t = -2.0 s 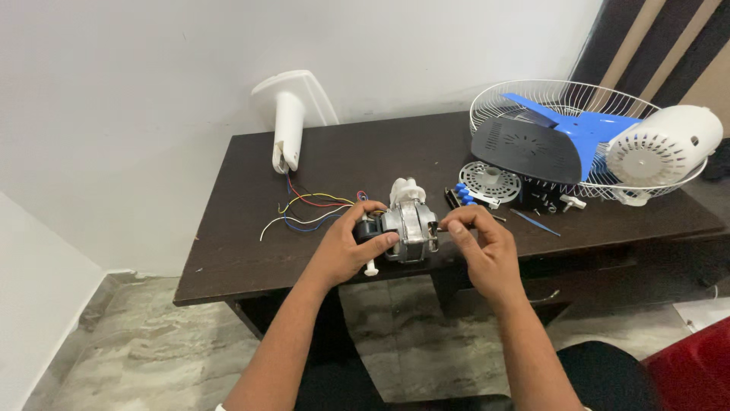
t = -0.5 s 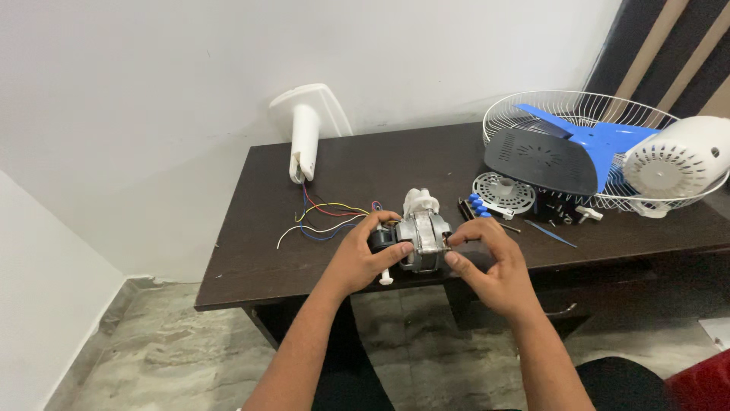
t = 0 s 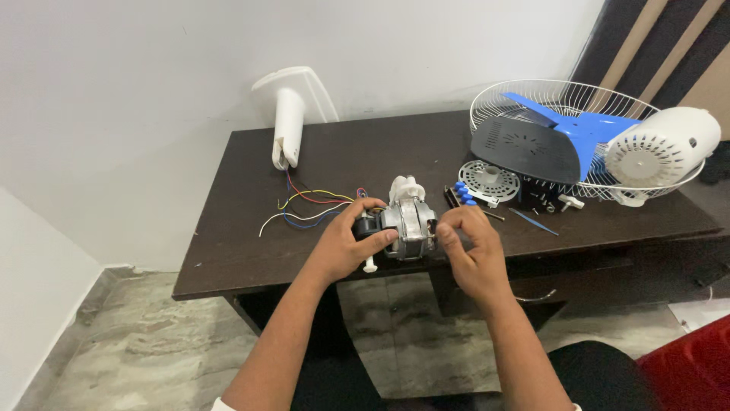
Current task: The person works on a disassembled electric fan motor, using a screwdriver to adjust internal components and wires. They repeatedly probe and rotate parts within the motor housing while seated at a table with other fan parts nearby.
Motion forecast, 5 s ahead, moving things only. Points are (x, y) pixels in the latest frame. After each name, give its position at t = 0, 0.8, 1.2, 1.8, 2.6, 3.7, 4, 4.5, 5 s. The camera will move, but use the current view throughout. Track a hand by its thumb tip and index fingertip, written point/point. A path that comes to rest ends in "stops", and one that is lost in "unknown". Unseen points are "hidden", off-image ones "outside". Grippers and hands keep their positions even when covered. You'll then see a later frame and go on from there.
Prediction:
right hand: (435, 229)/(442, 231) (433, 234)/(441, 225) (431, 246)/(440, 235) (429, 235)/(439, 233) (440, 246)/(441, 233) (439, 229)/(445, 236) (434, 243)/(446, 239) (433, 236)/(441, 233) (435, 250)/(440, 239)

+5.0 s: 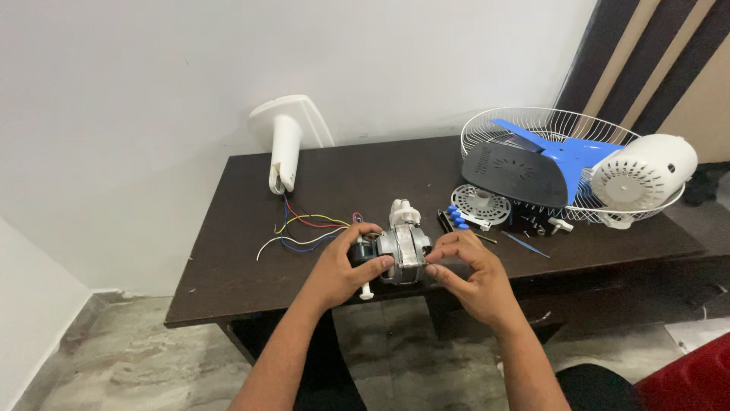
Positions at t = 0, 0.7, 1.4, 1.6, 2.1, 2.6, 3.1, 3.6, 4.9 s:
left hand: (390, 263)/(379, 235) (391, 260)/(380, 234) (389, 259)/(380, 234) (389, 258)/(380, 234) (389, 259)/(379, 233) (387, 256)/(374, 222) (375, 249)/(365, 212) (389, 269)/(379, 219) (395, 271)/(380, 219)
right hand: (428, 272)/(432, 261) (427, 263)/(434, 259) (425, 268)/(434, 258) (425, 263)/(433, 258) (426, 256)/(436, 256) (533, 223)/(527, 214) (432, 261)/(433, 245) (426, 247)/(431, 235) (424, 248)/(427, 241)

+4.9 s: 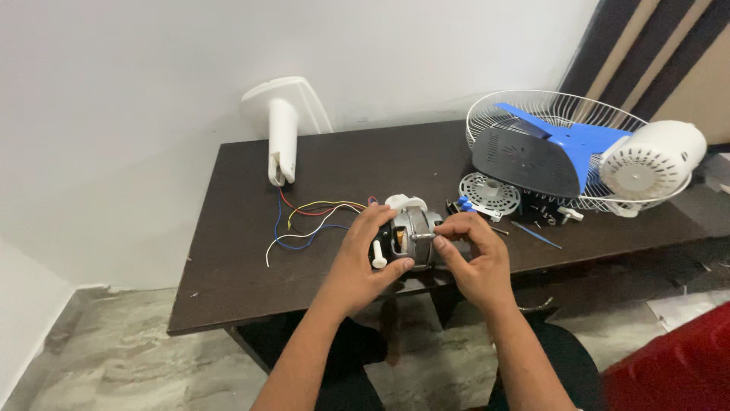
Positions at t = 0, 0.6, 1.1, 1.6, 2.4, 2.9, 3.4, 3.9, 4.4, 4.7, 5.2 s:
silver fan motor with wires: (413, 237) (415, 234) (413, 250) (405, 247) (400, 255) (400, 257) (402, 254) (403, 255) (404, 254) (407, 248) (406, 248)
thin blue screwdriver: (536, 234) (536, 234) (536, 234) (533, 232) (538, 235) (427, 273) (432, 270) (430, 273) stops
left hand: (409, 267)/(391, 213) (419, 274)/(394, 214) (395, 220)/(393, 226) (420, 207)/(406, 224) (408, 218)/(391, 241) (407, 218)/(397, 230) (407, 216)/(396, 232) (407, 216)/(395, 231) stops
right hand: (438, 243)/(440, 235) (437, 239)/(443, 236) (469, 251)/(453, 242) (538, 253)/(538, 237) (546, 252)/(539, 237) (442, 282)/(436, 268) (454, 277)/(447, 262) (452, 279)/(444, 268) (455, 282)/(439, 263) (458, 288)/(439, 268) (459, 294)/(439, 276)

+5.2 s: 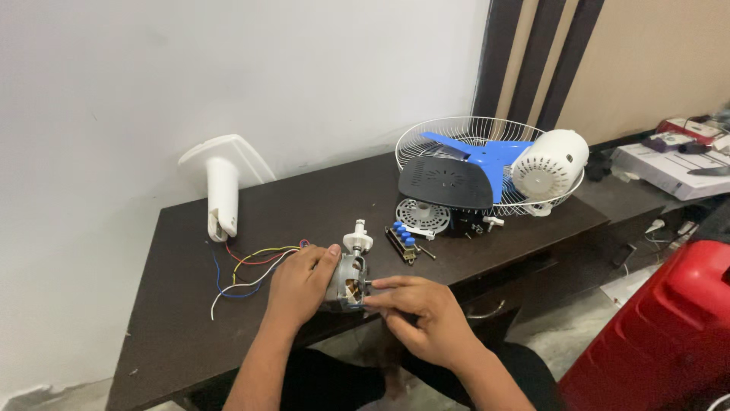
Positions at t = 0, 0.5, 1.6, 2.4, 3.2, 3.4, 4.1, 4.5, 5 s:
left hand: (336, 252)/(334, 262) (335, 249)/(333, 266) (331, 253)/(333, 256) (329, 251)/(332, 256) (328, 252)/(332, 255) (329, 254)/(331, 256) (325, 259)/(324, 254) (323, 260)/(319, 255) (312, 266)/(315, 253)
right hand: (392, 320)/(371, 306) (393, 320)/(373, 303) (386, 310)/(377, 302) (389, 311)/(380, 302) (379, 306)/(377, 306) (369, 307)/(371, 300) (372, 314)/(367, 302) (378, 305)/(368, 306) (375, 306)/(371, 299)

